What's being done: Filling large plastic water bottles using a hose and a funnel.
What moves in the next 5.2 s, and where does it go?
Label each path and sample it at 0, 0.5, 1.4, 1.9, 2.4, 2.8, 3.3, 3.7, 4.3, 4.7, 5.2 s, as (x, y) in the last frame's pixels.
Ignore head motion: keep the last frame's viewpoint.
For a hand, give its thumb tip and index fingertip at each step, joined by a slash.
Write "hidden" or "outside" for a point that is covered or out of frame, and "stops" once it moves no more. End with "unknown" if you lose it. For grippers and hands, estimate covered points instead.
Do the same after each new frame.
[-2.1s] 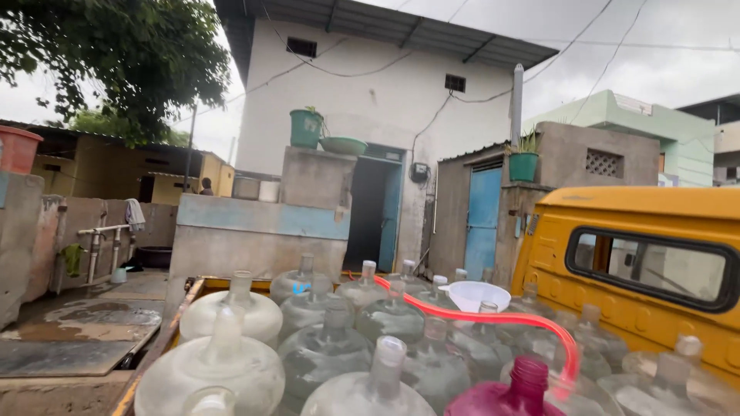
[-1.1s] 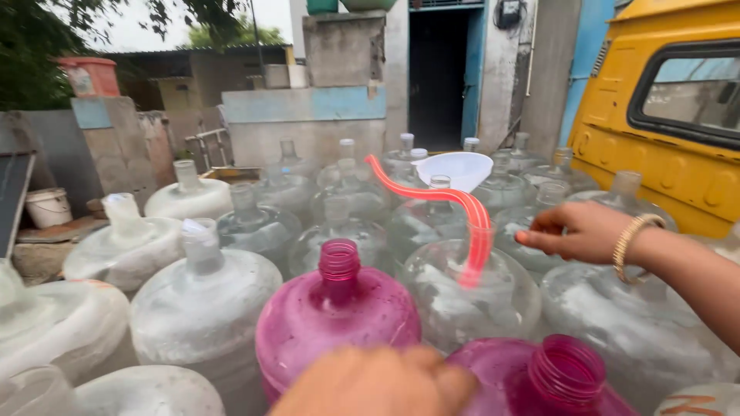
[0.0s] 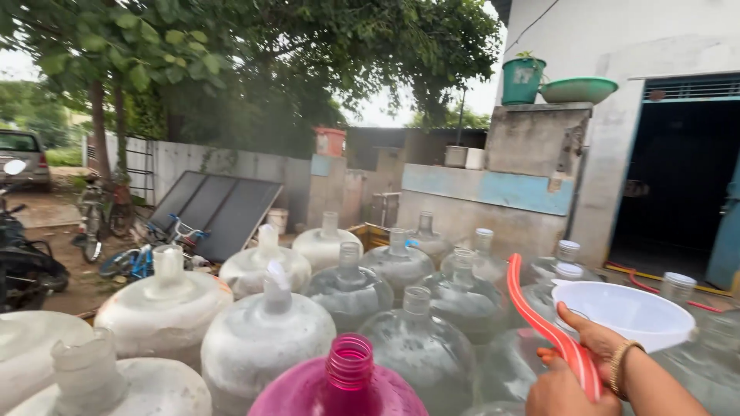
red hose with white stripes: (561, 340) (558, 301) (558, 288) (560, 288) (553, 286) (542, 277) (537, 285) (536, 280) (542, 281) (542, 282) (535, 277)
right hand: (558, 307)/(552, 338) (547, 314)/(547, 325) (552, 302)/(548, 317) (563, 302)/(556, 315) (551, 299)/(545, 314) (538, 291)/(531, 307) (541, 285)/(531, 291) (539, 281)/(539, 288) (542, 285)/(543, 293) (543, 286)/(539, 290) (540, 281)/(535, 290)

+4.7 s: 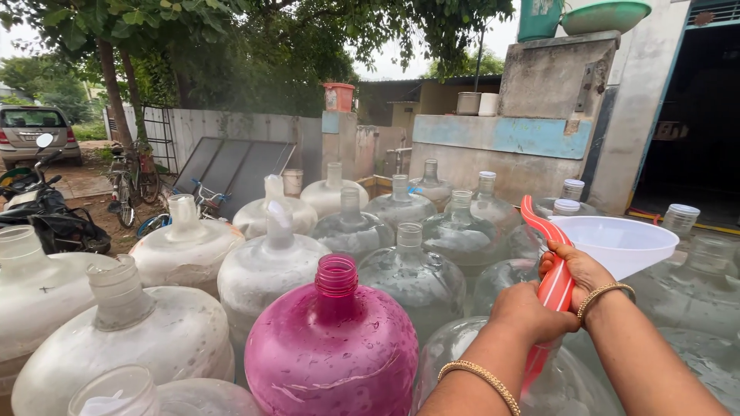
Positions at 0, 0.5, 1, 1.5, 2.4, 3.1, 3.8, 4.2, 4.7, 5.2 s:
left hand: (580, 327)/(550, 305) (567, 317)/(546, 300) (566, 318)/(545, 299) (571, 322)/(549, 306) (574, 323)/(546, 301) (578, 320)/(550, 301) (583, 308)/(545, 273) (582, 315)/(546, 284) (588, 320)/(545, 282) (582, 318)/(542, 281)
right hand: (552, 239)/(548, 243) (550, 235)/(545, 244) (551, 235)/(547, 245) (549, 243)/(542, 259) (552, 247)/(544, 255) (541, 248)/(541, 259) (540, 241)/(531, 259) (539, 254)/(535, 265) stops

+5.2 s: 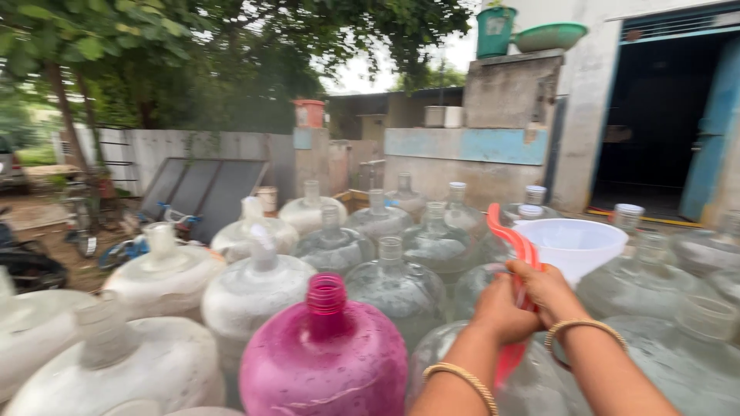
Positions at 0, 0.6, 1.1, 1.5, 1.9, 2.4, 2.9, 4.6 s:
red hose with white stripes: (523, 246) (523, 243) (524, 239) (523, 239) (523, 244) (524, 246) (525, 245) (550, 254)
left hand: (550, 319)/(512, 286) (556, 321)/(507, 279) (555, 319)/(507, 276) (555, 317)/(508, 276) (555, 320)/(507, 278) (557, 323)/(508, 279) (557, 324)/(511, 279) (567, 321)/(540, 293)
right hand: (510, 262)/(507, 273) (512, 259)/(509, 270) (512, 256)/(509, 269) (511, 255)/(507, 267) (511, 258)/(508, 269) (513, 260)/(511, 271) (513, 260)/(512, 271) (564, 337)/(550, 310)

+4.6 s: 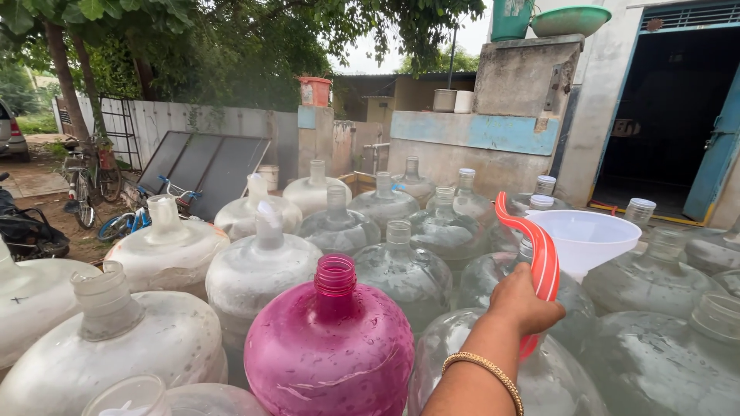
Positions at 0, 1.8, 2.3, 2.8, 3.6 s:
red hose with white stripes: (541, 243) hidden (530, 230) (527, 238) (517, 227)

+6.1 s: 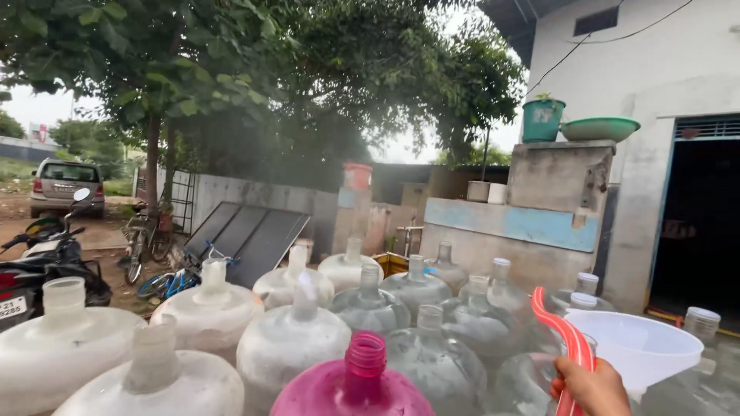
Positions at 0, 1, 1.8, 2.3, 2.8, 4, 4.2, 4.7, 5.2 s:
red hose with white stripes: (573, 336) (585, 347) (611, 371) (607, 374) (602, 369) (608, 371) stops
right hand: (557, 358)/(560, 366) (572, 375)/(577, 378) (583, 389)/(601, 400) (589, 396)/(602, 398) (588, 397)/(592, 406) (592, 397)/(597, 402) stops

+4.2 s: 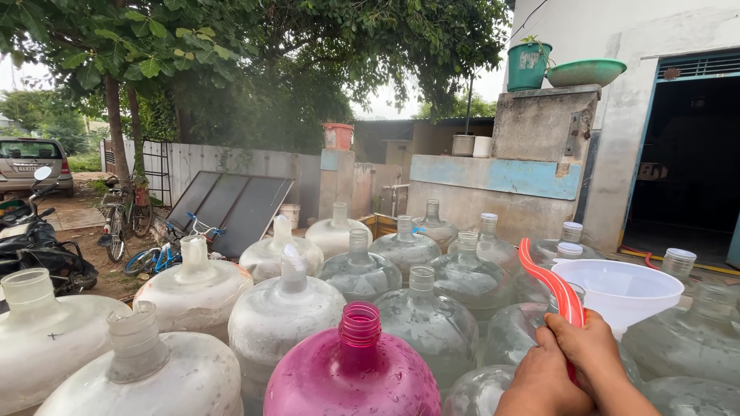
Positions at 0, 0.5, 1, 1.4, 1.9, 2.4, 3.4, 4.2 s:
red hose with white stripes: (563, 289) (563, 290) (563, 293) (562, 301) (583, 301) (584, 329) (555, 330) (544, 320)
left hand: (595, 395)/(538, 330) (594, 397)/(538, 332) (594, 395)/(538, 331) (571, 363)/(559, 360) (605, 281)/(594, 294) (589, 314)/(600, 326) (517, 275)/(529, 289) (547, 301)/(558, 309)
right hand: (549, 315)/(558, 317) (549, 316)/(556, 319) (549, 315)/(559, 317) (554, 330)/(564, 329) (571, 333)/(582, 322) (572, 350)/(577, 353) (549, 351)/(554, 348) (527, 338)/(525, 344)

